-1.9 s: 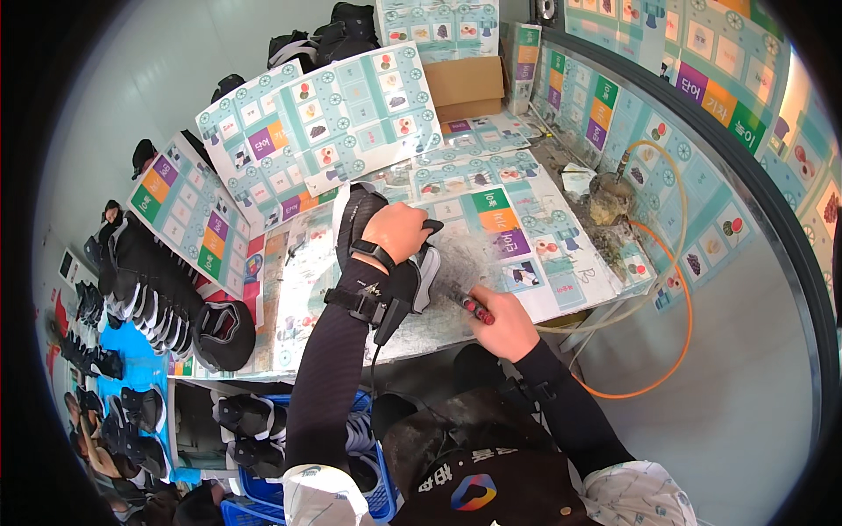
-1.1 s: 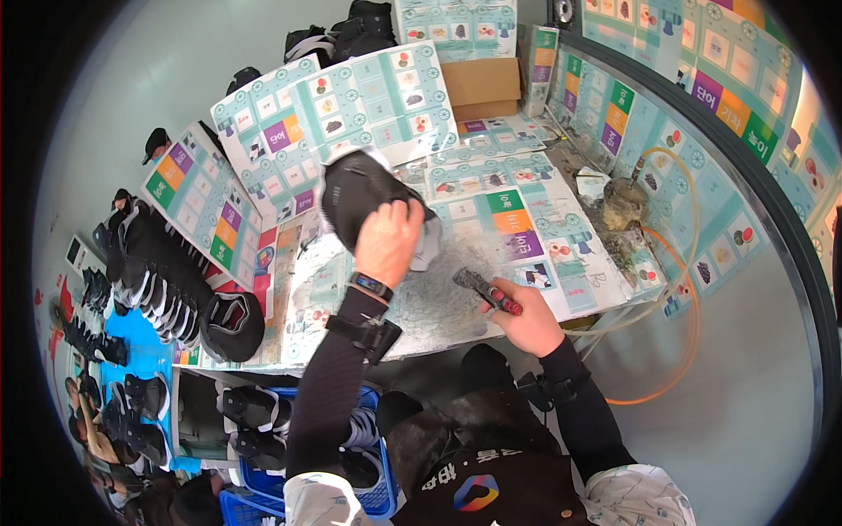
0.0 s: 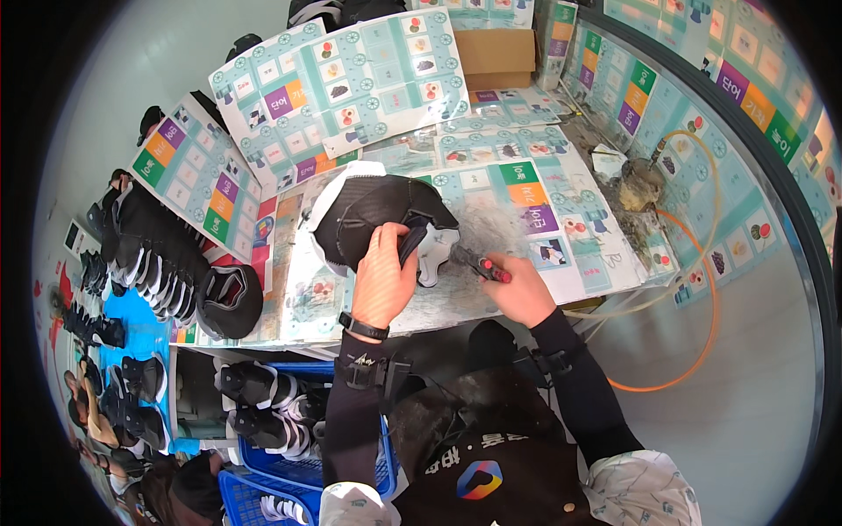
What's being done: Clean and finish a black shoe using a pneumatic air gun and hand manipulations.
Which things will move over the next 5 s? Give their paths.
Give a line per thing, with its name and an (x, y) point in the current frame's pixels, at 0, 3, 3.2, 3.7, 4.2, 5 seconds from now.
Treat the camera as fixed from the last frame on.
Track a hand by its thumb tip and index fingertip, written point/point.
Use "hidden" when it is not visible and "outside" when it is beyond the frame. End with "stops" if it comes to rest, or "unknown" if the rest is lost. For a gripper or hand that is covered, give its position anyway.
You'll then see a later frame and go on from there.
black shoe upper with gray lining: (379, 221) (373, 284) stops
black and red pneumatic spray gun: (480, 266) (555, 261) stops
left hand: (411, 246)/(403, 230) (498, 378)/(528, 334) (680, 342)/(698, 304) (654, 163)/(684, 143) (738, 288)/(761, 257) (668, 111)/(688, 80)

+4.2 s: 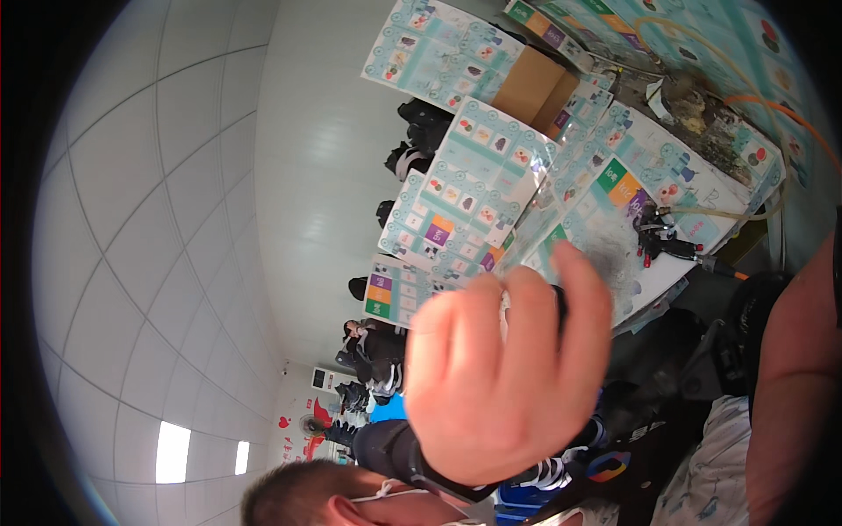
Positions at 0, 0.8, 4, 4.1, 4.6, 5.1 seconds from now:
left hand: (543, 294)/(551, 253) (426, 266)/(413, 254) (361, 366)/(352, 337) (478, 309)/(459, 304) (498, 331)/(497, 330) (499, 370)/(496, 361)

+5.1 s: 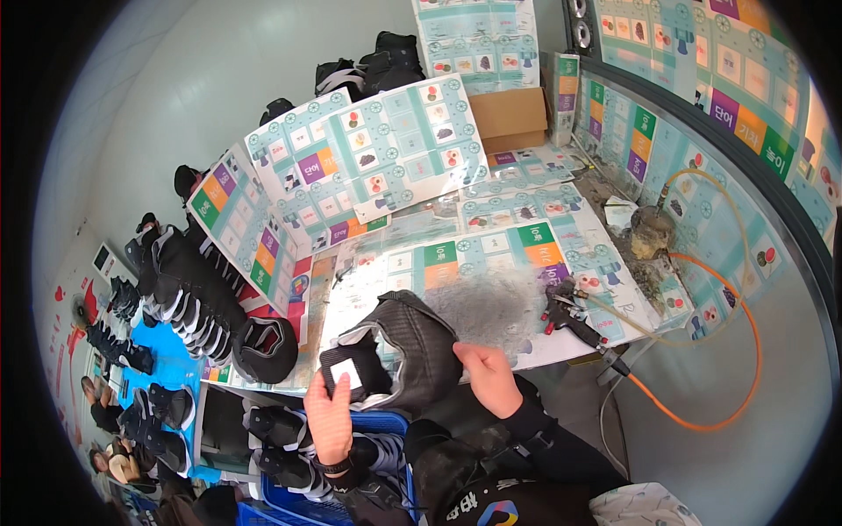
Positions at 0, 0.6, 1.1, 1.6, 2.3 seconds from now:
black shoe upper with gray lining: (399, 352) (387, 346) (454, 305) (453, 309) (435, 285)
black and red pneumatic spray gun: (571, 317) (566, 304) (568, 314) (538, 363) (558, 357)
left hand: (344, 371)/(339, 357) (307, 350)/(311, 343) (413, 283)/(411, 292) (414, 285)/(414, 291) (377, 265)/(370, 261)
right hand: (454, 345)/(452, 346) (559, 319)/(571, 292) (560, 333)/(558, 321) (527, 384)/(529, 372) (551, 379)/(550, 361)

